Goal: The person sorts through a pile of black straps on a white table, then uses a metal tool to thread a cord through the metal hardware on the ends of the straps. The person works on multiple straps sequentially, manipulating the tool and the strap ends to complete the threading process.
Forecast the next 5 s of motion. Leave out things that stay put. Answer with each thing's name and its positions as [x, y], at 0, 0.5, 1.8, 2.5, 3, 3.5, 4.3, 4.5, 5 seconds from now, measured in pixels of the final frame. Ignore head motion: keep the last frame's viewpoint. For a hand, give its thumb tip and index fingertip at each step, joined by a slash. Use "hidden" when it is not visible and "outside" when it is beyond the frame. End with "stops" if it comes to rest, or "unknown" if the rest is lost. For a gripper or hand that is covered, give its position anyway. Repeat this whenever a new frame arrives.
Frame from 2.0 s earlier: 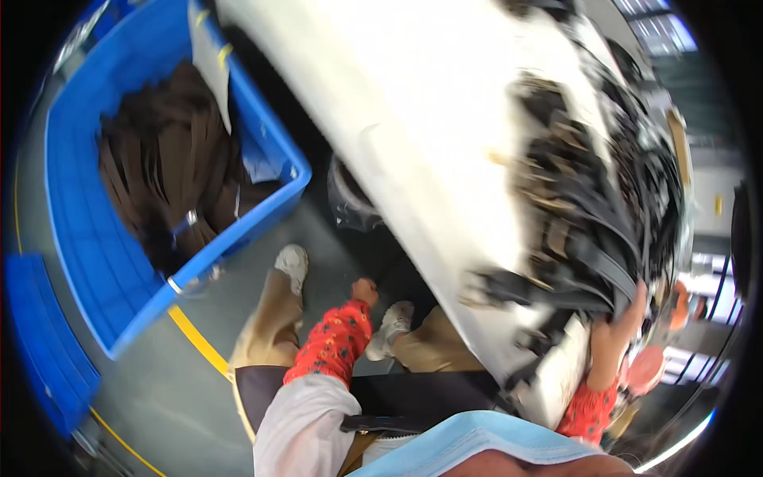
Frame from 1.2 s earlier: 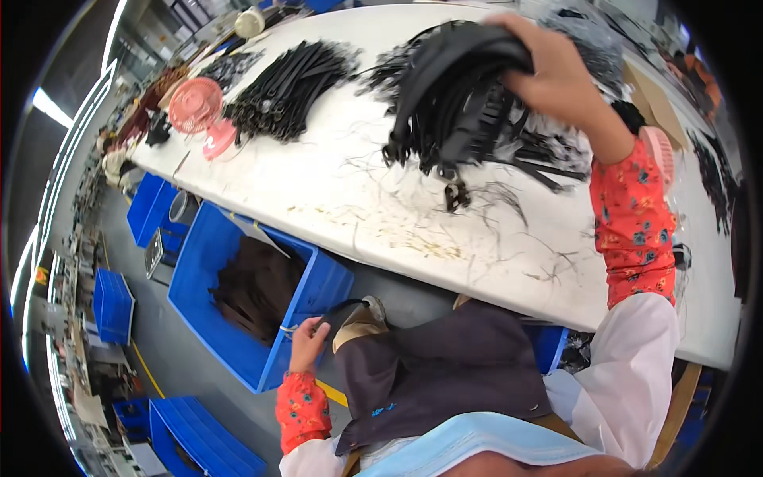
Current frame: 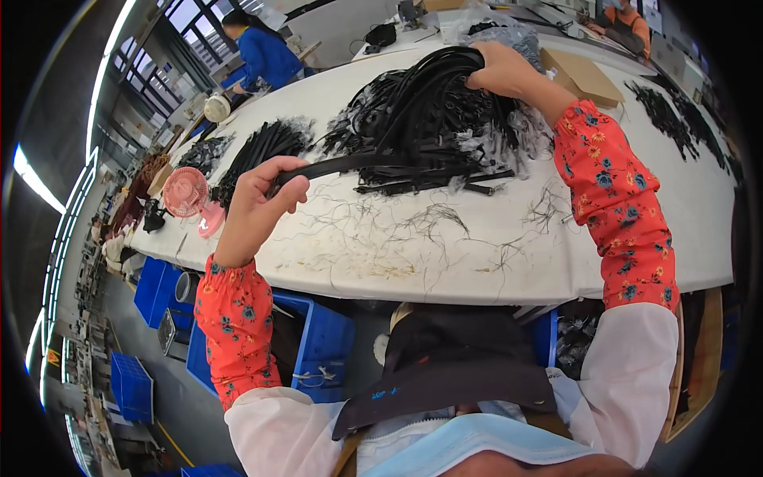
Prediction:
bundle of black buckled straps: [439, 74] [455, 97] [426, 86] [410, 82] [430, 67] [405, 142] [370, 144] [378, 133] [425, 114]
single black strap: [340, 163] [316, 142] hidden hidden hidden hidden hidden hidden hidden
left hand: [302, 181]/[306, 171] [289, 167]/[291, 161] [423, 235]/[427, 215] [404, 243]/[411, 239] [406, 238]/[413, 234] [349, 163]/[412, 144] [369, 133]/[364, 104] [394, 120]/[377, 100] [446, 141]/[437, 111]
right hand: [470, 80]/[466, 62] [489, 108]/[491, 75] [451, 89]/[426, 60] [453, 81]/[428, 61] [453, 72]/[433, 45] [443, 146]/[407, 121] [431, 180]/[395, 180] [435, 191]/[408, 160] [407, 155]/[407, 98]

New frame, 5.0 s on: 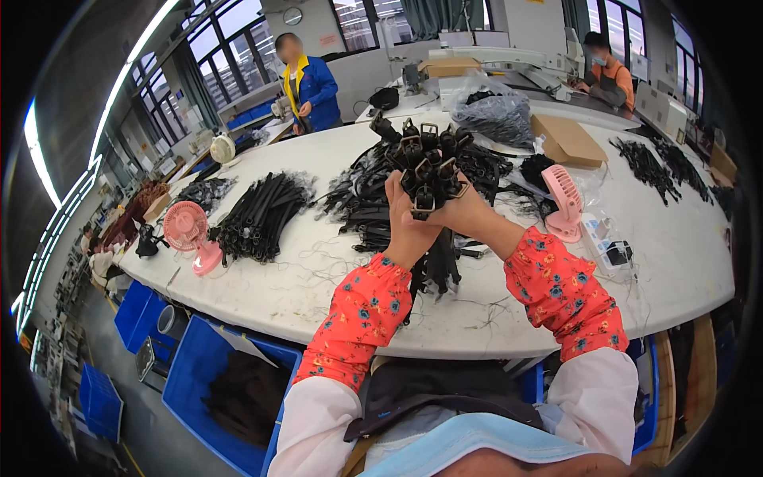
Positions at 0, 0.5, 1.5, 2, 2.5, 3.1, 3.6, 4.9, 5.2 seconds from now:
bundle of black buckled straps: [429, 185] [425, 188] [482, 140] [452, 127] [453, 151] [453, 152] [400, 201] [365, 221] [367, 223]
left hand: [446, 209]/[440, 182] [442, 223]/[418, 175] [389, 287]/[389, 278] [393, 287]/[394, 279] [391, 286]/[392, 281] [385, 267]/[377, 254] [424, 191]/[422, 175] [373, 197]/[369, 189] [371, 202]/[367, 192]
right hand: [412, 221]/[415, 169] [406, 198]/[396, 171] [444, 83]/[446, 79] [425, 63]/[427, 56] [426, 94]/[426, 81] [432, 87]/[435, 82] [356, 174]/[354, 151] [410, 211]/[413, 206] [450, 172]/[452, 174]

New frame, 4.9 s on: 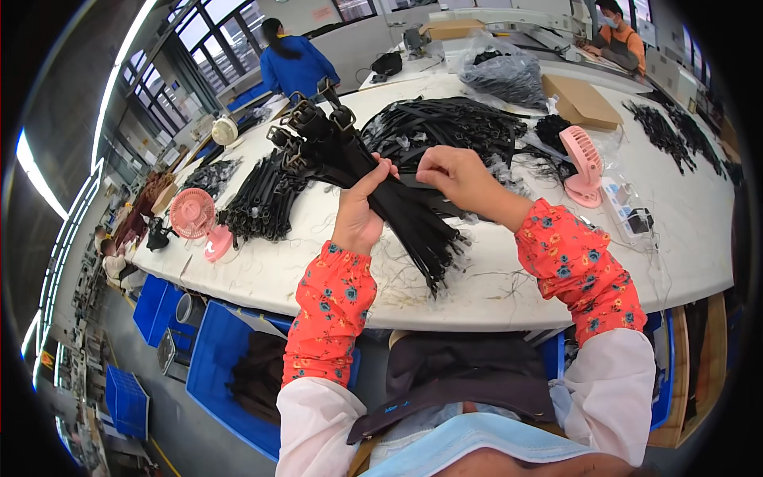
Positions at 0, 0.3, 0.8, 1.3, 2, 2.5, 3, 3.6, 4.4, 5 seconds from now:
bundle of black buckled straps: [376, 191] [378, 192] [383, 198] [380, 205] [388, 201] [422, 175] [427, 169] [432, 160] [450, 132] [437, 148]
left hand: [383, 165]/[377, 156] [380, 169]/[375, 160] [384, 178]/[376, 159] [377, 186]/[367, 164] [396, 183]/[383, 169] [419, 174]/[417, 151] [394, 194]/[401, 188] [402, 195]/[414, 208] [412, 260]/[417, 251] [459, 177]/[467, 172]
right hand: [423, 177]/[427, 172] [465, 133]/[466, 135] [413, 196]/[411, 193] [422, 156]/[422, 166] [411, 253]/[410, 192] [419, 214]/[416, 199] [446, 198]/[447, 190] [449, 189]/[452, 189] [473, 156]/[476, 160] [465, 168]/[463, 172]

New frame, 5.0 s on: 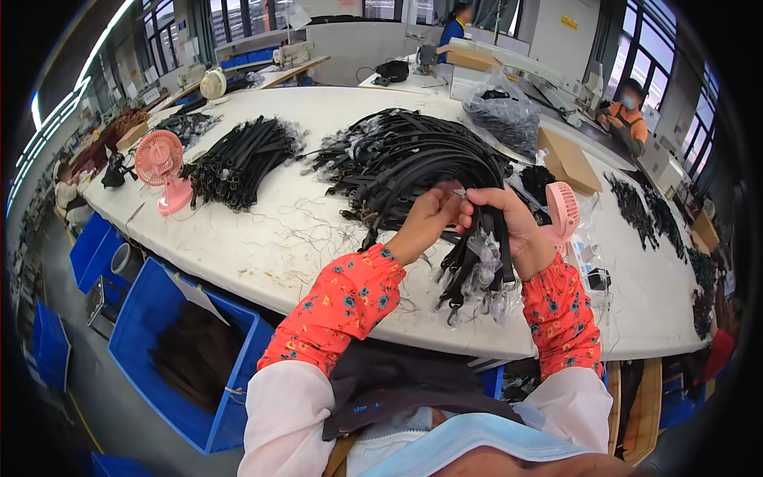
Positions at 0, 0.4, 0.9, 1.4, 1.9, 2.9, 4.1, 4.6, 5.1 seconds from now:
bundle of black buckled straps: [451, 165] [452, 167] [467, 159] [467, 165] [472, 172] [438, 167] [422, 192] [431, 195] [426, 255]
left hand: [458, 198]/[463, 195] [426, 210]/[426, 208] [367, 233]/[372, 224] [461, 211]/[458, 192] [448, 213]/[446, 218] [410, 156]/[443, 157] [453, 220]/[458, 201] [457, 227]/[461, 207] [460, 211]/[451, 184]
right hand: [472, 191]/[468, 194] [474, 193]/[471, 198] [486, 188]/[485, 194] [488, 190]/[486, 204] [493, 196]/[493, 210] [449, 202]/[450, 162] [478, 97]/[458, 70] [448, 131]/[422, 110] [370, 198]/[344, 158]

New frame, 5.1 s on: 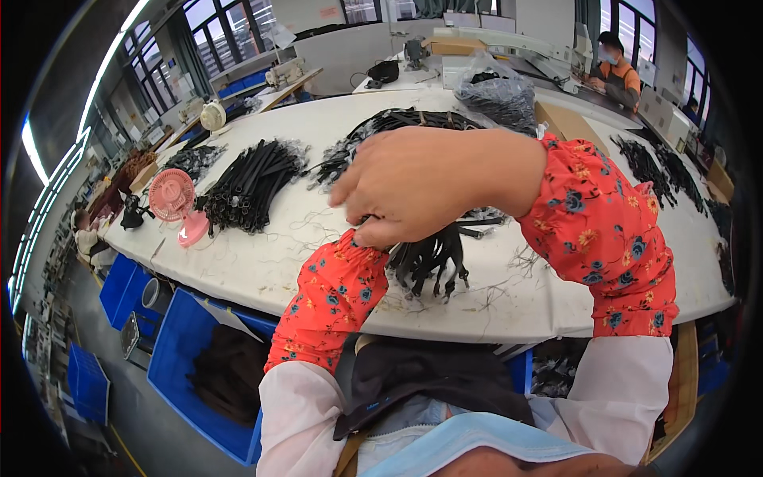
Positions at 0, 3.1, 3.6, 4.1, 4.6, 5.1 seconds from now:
bundle of black buckled straps: [423, 248] [257, 245] [216, 194] [239, 144] [259, 176] [259, 176]
left hand: [458, 200]/[447, 174] [279, 271]/[281, 253] [221, 204]/[219, 203] [255, 157]/[236, 141] [276, 186]/[260, 168] [325, 284]/[325, 262]
right hand: [346, 204]/[322, 172] [377, 267]/[355, 219] [407, 312]/[391, 291] [410, 318]/[393, 298] [409, 317]/[393, 297] [410, 305]/[396, 288]

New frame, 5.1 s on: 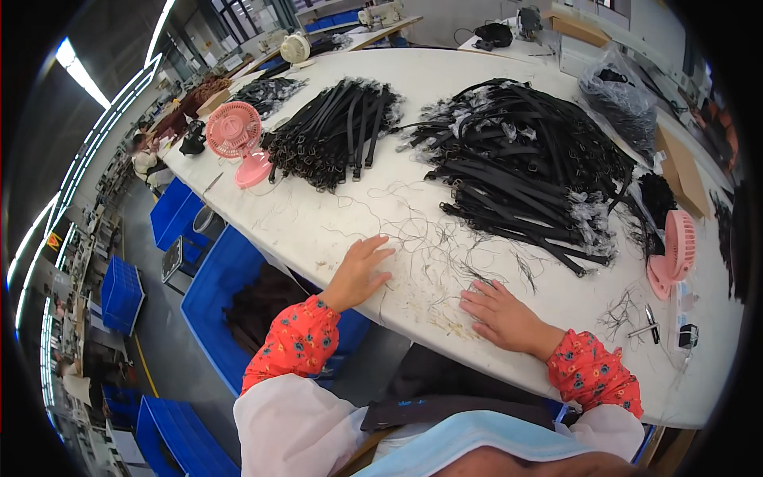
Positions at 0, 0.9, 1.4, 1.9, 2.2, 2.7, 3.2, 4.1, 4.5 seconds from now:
thin metal rod tool: [641, 330] [641, 330] [641, 330] [641, 330] [641, 330] [635, 328] [632, 341] [661, 299] [661, 308]
loose thread scraps: [435, 244] [435, 244] [435, 244] [435, 244] [435, 244] [435, 244] [450, 284] [497, 306] [574, 335]
left hand: [386, 275]/[393, 250] [449, 386]/[446, 366] [418, 388]/[416, 374] [410, 361]/[409, 347] [409, 356]/[408, 342] [431, 383]/[441, 367] [461, 324]/[452, 255] [499, 331]/[511, 284] [573, 334]/[592, 307]
right hand: [476, 329]/[466, 305] [539, 383]/[541, 359] [537, 389]/[537, 363] [537, 391]/[538, 365] [562, 372]/[563, 358] [635, 326]/[634, 326] [635, 326]/[637, 331] [668, 292]/[673, 273] [674, 309]/[663, 306]

